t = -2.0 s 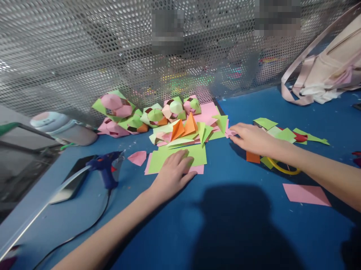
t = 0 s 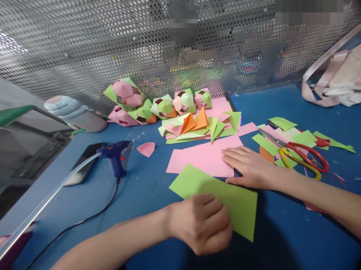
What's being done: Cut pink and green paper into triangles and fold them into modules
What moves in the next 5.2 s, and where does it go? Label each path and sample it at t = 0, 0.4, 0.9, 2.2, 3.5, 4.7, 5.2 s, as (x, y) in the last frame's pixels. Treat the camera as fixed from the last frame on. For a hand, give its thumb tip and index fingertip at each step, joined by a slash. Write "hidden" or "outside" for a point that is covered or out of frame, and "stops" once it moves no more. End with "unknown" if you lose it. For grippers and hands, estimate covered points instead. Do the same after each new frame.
green rectangular paper sheet: (215, 197) (217, 191) (209, 171) (248, 184) (261, 210) (264, 215) (264, 216)
long pink paper sheet: (200, 163) (201, 159) (202, 150) (207, 162) stops
left hand: (223, 231)/(229, 236) (227, 223)/(232, 223) (219, 191)/(219, 190) (216, 173)/(213, 154) (216, 175)/(225, 168) (213, 176)/(216, 178) (212, 176)/(216, 180)
right hand: (226, 179)/(222, 159) (233, 166)/(226, 168) (238, 159)/(232, 160) (262, 173)/(246, 165) (237, 172)/(232, 175) unknown

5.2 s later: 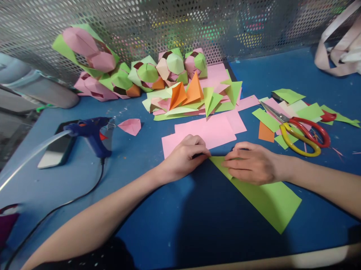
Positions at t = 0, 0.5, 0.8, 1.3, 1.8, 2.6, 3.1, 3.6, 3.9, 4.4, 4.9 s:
green rectangular paper sheet: (259, 191) (260, 191) (260, 191) (259, 191) (260, 191) (261, 200) (258, 191) (258, 191) (258, 191) (260, 192) (253, 191)
left hand: (207, 154)/(211, 158) (206, 155)/(210, 158) (205, 155)/(211, 159) (205, 155)/(211, 159) (205, 156)/(210, 159) (205, 155)/(210, 159) (228, 189)/(231, 178) (216, 167)/(213, 156) (228, 187)/(223, 170) (230, 184)/(223, 163) (230, 183)/(223, 164)
right hand: (231, 174)/(230, 173) (231, 175)/(229, 174) (231, 174)/(229, 174) (233, 176)/(231, 176) (233, 174)/(232, 174) (238, 182)/(239, 180) (240, 189)/(238, 185) (240, 189)/(238, 185) (240, 189)/(237, 184) (232, 189)/(220, 168) (251, 182)/(242, 162)

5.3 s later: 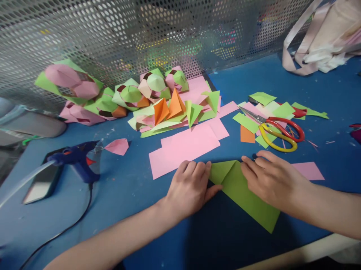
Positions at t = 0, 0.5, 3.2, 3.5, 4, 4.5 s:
green rectangular paper sheet: (247, 192) (251, 187) (221, 144) (221, 145) stops
red and yellow scissors: (272, 128) (268, 126) hidden (265, 179) (263, 178) (262, 180)
left hand: (221, 186)/(211, 164) (219, 173)/(227, 162) (215, 153)/(214, 148) (215, 153)/(213, 150) (219, 155)/(216, 152) (221, 157)/(219, 154)
right hand: (250, 176)/(241, 165) (279, 142)/(267, 140) unknown

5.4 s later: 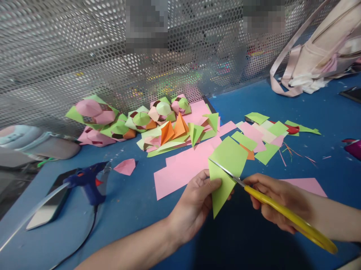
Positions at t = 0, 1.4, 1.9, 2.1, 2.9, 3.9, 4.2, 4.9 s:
green rectangular paper sheet: (226, 167) (233, 162) (235, 161) (230, 155) (229, 173) (242, 195) (242, 194) (229, 158)
red and yellow scissors: (259, 195) hidden (266, 157) (264, 157) (272, 155) stops
left hand: (223, 179)/(225, 174) (194, 152)/(189, 137) (222, 175)/(223, 163) (216, 171)/(222, 161) (214, 168)/(207, 157) (213, 177)/(217, 180) (212, 176)/(220, 176) (212, 168)/(208, 165)

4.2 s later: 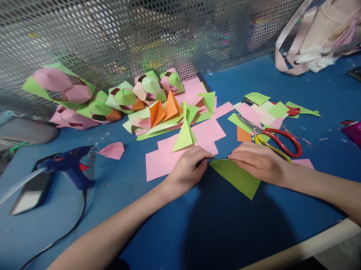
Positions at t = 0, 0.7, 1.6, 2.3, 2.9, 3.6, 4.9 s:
green rectangular paper sheet: (238, 175) (226, 140) (237, 168) (246, 171) (244, 180) stops
left hand: (207, 159)/(216, 158) (207, 151)/(203, 147) (220, 164)/(214, 152) (212, 173)/(224, 172) (215, 163)/(219, 165) stops
right hand: (237, 161)/(227, 162) (246, 138)/(239, 129) (239, 151)/(231, 138) (239, 152)/(233, 151) (245, 173)/(239, 173) (243, 180)/(235, 179) (244, 183)/(235, 180)

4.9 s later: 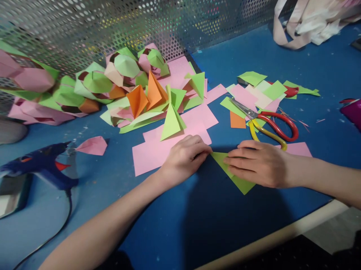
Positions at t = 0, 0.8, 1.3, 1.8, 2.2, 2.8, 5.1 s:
green rectangular paper sheet: (237, 171) (235, 169) (235, 169) (235, 170) (236, 176) (240, 173) (186, 121)
left hand: (206, 151)/(210, 153) (210, 149)/(209, 153) (227, 178)/(218, 159) (245, 207)/(229, 167) (245, 210)/(229, 169) (243, 205)/(230, 173) (189, 134)/(175, 118)
right hand: (237, 172)/(228, 169) (239, 178)/(228, 169) (240, 179)/(228, 170) (238, 174)/(230, 169) (232, 166)/(217, 155) (261, 175)/(241, 159) unknown

